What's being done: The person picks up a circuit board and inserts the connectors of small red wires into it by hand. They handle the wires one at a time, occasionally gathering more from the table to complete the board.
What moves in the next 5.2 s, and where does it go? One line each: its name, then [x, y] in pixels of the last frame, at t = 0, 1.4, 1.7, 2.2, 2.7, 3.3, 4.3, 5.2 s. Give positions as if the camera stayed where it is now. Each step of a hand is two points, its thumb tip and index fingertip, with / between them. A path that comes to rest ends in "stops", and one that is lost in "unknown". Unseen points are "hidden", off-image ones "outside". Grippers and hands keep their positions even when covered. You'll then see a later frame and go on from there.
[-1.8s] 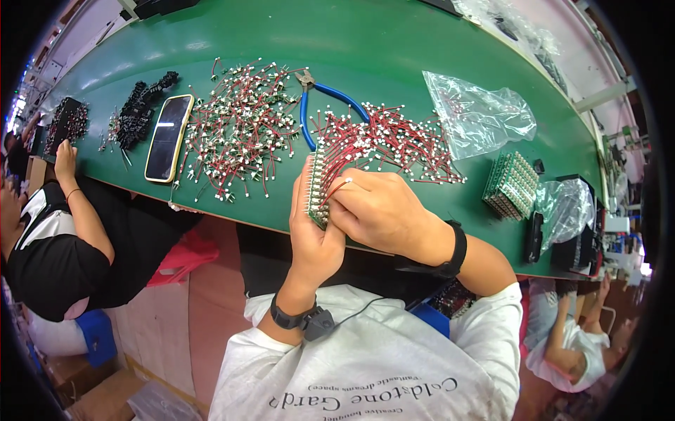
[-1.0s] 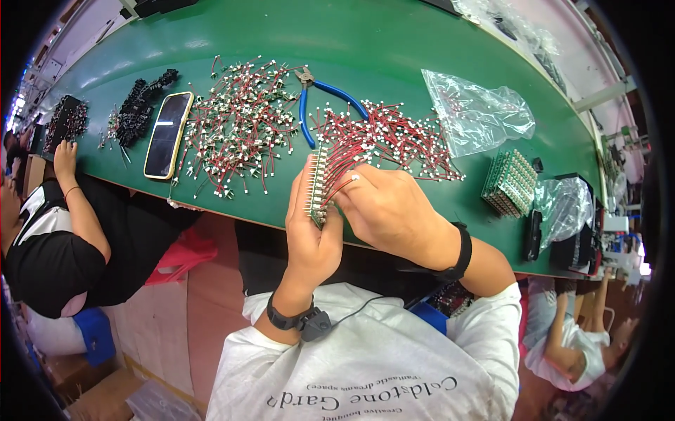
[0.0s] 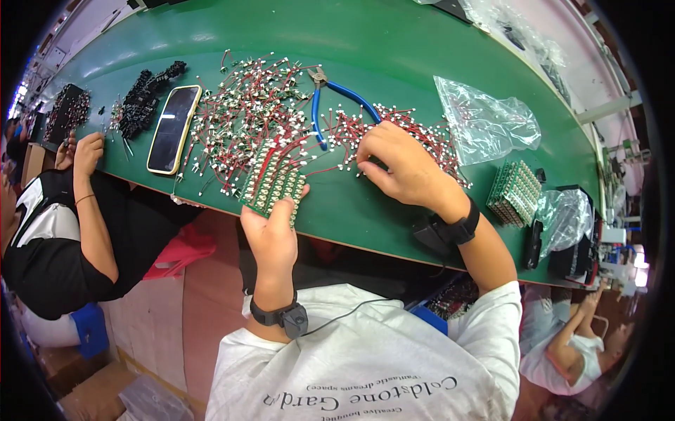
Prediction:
green circuit board: [273, 182] [284, 180] [312, 175] [324, 175] [329, 178] [326, 181] [312, 180] [332, 182]
red wire with white connectors: hidden [353, 129] [361, 152] [341, 188] [344, 193] [353, 185] hidden hidden
red wire with white connectors: hidden hidden hidden hidden hidden hidden [349, 216] [356, 201]
left hand: [287, 197]/[274, 160] [299, 194]/[293, 166] [326, 187]/[323, 164] [347, 184]/[325, 150] [350, 187]/[322, 151] [338, 202]/[322, 155] [328, 193]/[317, 163] [355, 195]/[328, 154]
right hand: [367, 171]/[363, 163] [373, 135]/[366, 128] [365, 154]/[367, 147] [343, 190]/[343, 181] [346, 196]/[353, 187] [342, 202]/[351, 196] [353, 216]/[342, 213] [351, 205]/[352, 190]

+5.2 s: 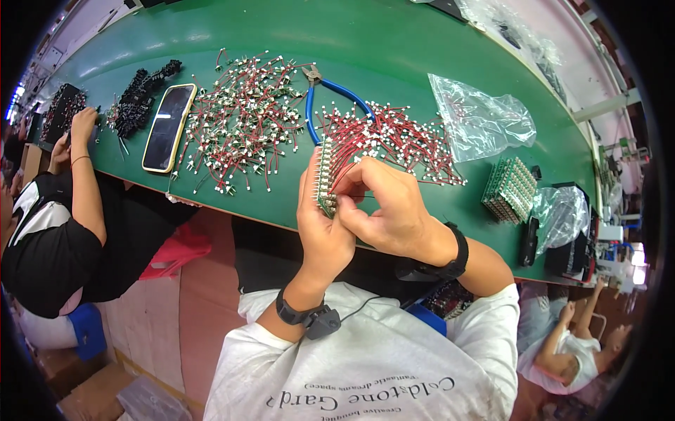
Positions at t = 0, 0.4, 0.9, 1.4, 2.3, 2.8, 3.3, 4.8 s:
green circuit board: [326, 179] [325, 178] [311, 176] [269, 175] [314, 175] [316, 177] [318, 178] [304, 201]
red wire with white connectors: [350, 197] [348, 201] [329, 181] [314, 165] hidden hidden hidden hidden
red wire with white connectors: hidden hidden hidden hidden [339, 203] [347, 207] [344, 205] [359, 212]
left hand: [349, 191]/[322, 151] [348, 192]/[320, 152] [322, 192]/[305, 151] [284, 186]/[274, 161] [339, 185]/[312, 150] unknown
right hand: [345, 201]/[346, 186] [342, 201]/[343, 188] [349, 164]/[350, 143] [348, 169]/[345, 164] [333, 207]/[336, 197] [337, 205]/[339, 197] [335, 206]/[337, 198] [410, 151]/[391, 110]

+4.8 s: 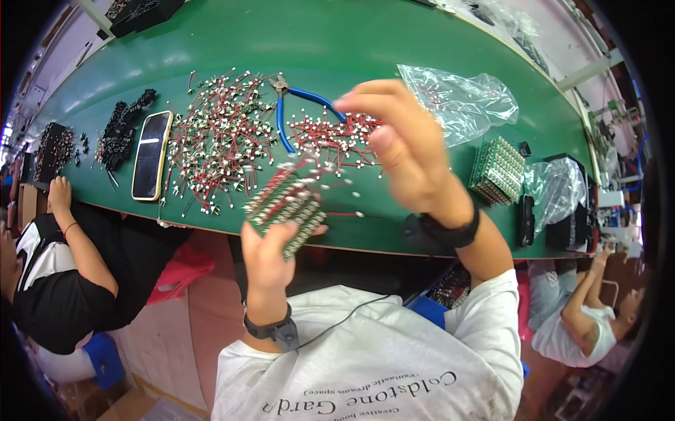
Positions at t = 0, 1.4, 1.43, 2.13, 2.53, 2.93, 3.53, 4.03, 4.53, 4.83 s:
green circuit board: [285, 210] [288, 186] [291, 187] [296, 207] [309, 206] [314, 206] [283, 202] [292, 197] [300, 189] [303, 190]
red wire with white connectors: [341, 215] [345, 188] [347, 189] hidden hidden hidden hidden hidden hidden hidden
red wire with white connectors: hidden [396, 170] [395, 169] [336, 202] [335, 209] [336, 217] [338, 201] [349, 192] hidden hidden
red wire with white connectors: hidden hidden hidden hidden hidden hidden [399, 159] [386, 141] [351, 200] [349, 193]
left hand: [292, 224]/[290, 180] [291, 206]/[291, 159] [296, 207]/[295, 159] [314, 232]/[310, 197] [325, 226]/[329, 206] [327, 226]/[333, 207] [296, 218]/[289, 177] [306, 212]/[304, 173] [315, 205]/[313, 175] [325, 209]/[324, 183]
right hand: [369, 150]/[347, 111] [395, 174]/[399, 168] [393, 175]/[397, 169] [332, 202]/[336, 195] [337, 203]/[342, 193] [348, 208]/[344, 192] [409, 164]/[407, 156] [391, 140]/[383, 132] [345, 199]/[351, 195] [337, 195]/[340, 190]

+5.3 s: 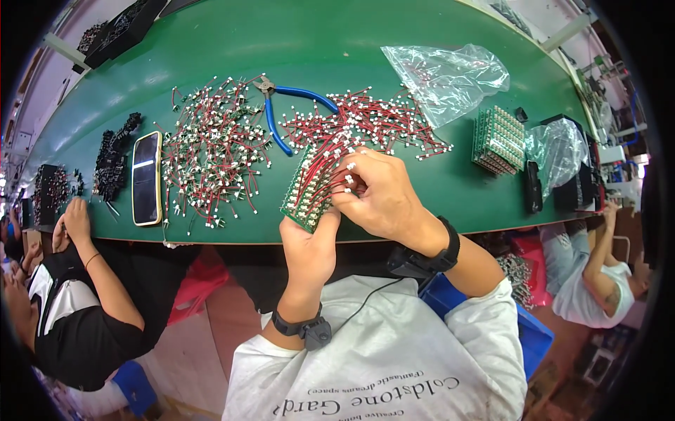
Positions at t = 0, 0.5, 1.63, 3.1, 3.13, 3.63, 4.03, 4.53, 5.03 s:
green circuit board: [312, 189] [317, 196] [316, 213] [304, 199] [304, 200] [312, 202] [317, 203] [320, 205] [263, 205]
red wire with white connectors: [344, 189] [346, 195] [347, 219] hidden hidden hidden hidden hidden hidden
red wire with white connectors: hidden hidden hidden [338, 209] [338, 205] [339, 205] [343, 206] [344, 210] [312, 183]
left hand: [336, 205]/[334, 184] [341, 209]/[337, 187] [333, 224]/[327, 197] [332, 216]/[320, 183] [334, 217]/[322, 184] [339, 216]/[336, 197] [343, 215]/[342, 197] [338, 221]/[336, 196] [284, 217]/[264, 184]
right hand: [339, 191]/[343, 178] [339, 195]/[342, 180] [354, 212]/[347, 194] [348, 211]/[346, 204] [346, 206]/[345, 201] [340, 207]/[339, 195] [342, 206]/[340, 196] [351, 201]/[341, 192] [368, 156]/[367, 148]

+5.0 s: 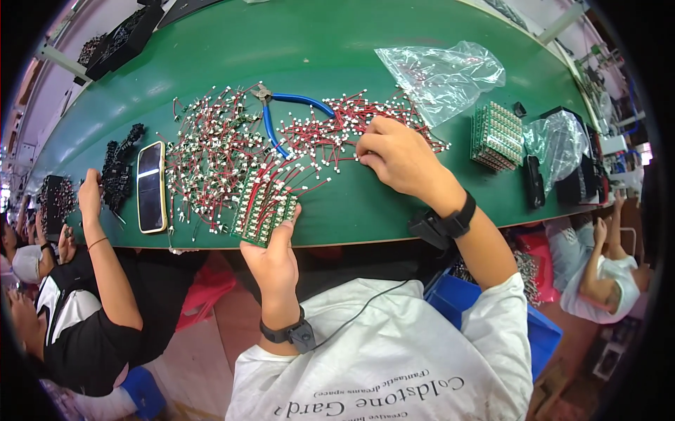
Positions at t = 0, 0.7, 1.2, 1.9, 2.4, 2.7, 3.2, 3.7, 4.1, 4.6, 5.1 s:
green circuit board: [265, 209] [254, 212] [271, 207] [283, 212] [289, 217] [308, 212] [295, 203] [302, 199] [299, 198] [290, 198] [298, 205]
red wire with white connectors: [348, 159] [383, 198] [349, 213] [309, 210] [313, 222] [327, 215] [350, 187] [346, 184] [346, 182] hidden hidden
red wire with white connectors: hidden hidden hidden hidden hidden hidden [411, 154] [360, 144] [350, 166] [338, 189] [338, 190]
left hand: [285, 221]/[265, 189] [276, 223]/[257, 192] [293, 221]/[278, 187] [313, 217]/[306, 201] [311, 229]/[311, 209] [328, 226]/[328, 205] [318, 219]/[302, 184] [323, 210]/[317, 191] [323, 209]/[317, 191] [316, 208]/[295, 180] [324, 219]/[304, 191]
right hand: [367, 159]/[365, 151] [408, 191]/[404, 176] [351, 213]/[348, 209] [307, 214]/[309, 203] [319, 216]/[315, 209] [337, 215]/[334, 203] [415, 159]/[417, 151] [372, 146]/[367, 142] [371, 163]/[361, 161] [349, 193]/[336, 185] [331, 192]/[335, 181]

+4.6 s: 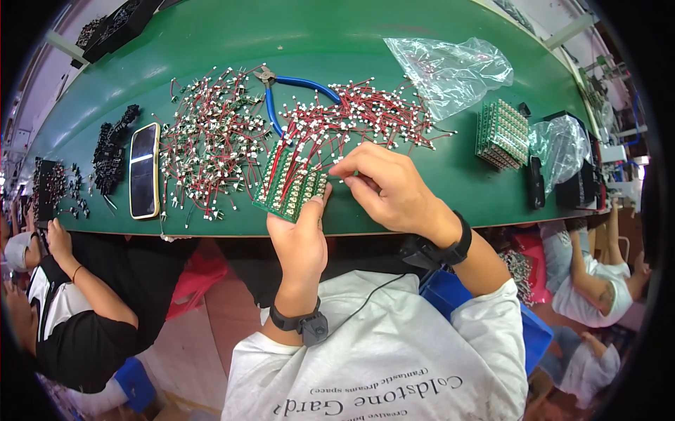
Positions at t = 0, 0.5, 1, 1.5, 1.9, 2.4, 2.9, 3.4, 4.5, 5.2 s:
green circuit board: [290, 184] [298, 192] [300, 192] [302, 193] [303, 195] [251, 196] [272, 192] [281, 197] [293, 195] [293, 199]
red wire with white connectors: [342, 177] [341, 178] [341, 181] [334, 186] [335, 195] [297, 165] [322, 168] hidden hidden hidden
red wire with white connectors: hidden hidden hidden hidden hidden [375, 183] [346, 196] [320, 186] [327, 196] [327, 202]
left hand: [317, 196]/[295, 166] [325, 208]/[305, 178] [328, 202]/[321, 184] [329, 205]/[325, 187] [330, 207]/[327, 189] [274, 203]/[259, 180] [298, 201]/[284, 175] [307, 208]/[292, 181] [316, 210]/[302, 182] [321, 216]/[302, 186]
right hand: [352, 181]/[339, 173] [334, 180]/[339, 168] [333, 182]/[341, 171] [334, 189]/[332, 174] [341, 182]/[327, 160] [372, 163]/[366, 152] [346, 195]/[347, 191] [321, 190]/[324, 185] [341, 197]/[334, 188] [342, 193]/[341, 190]

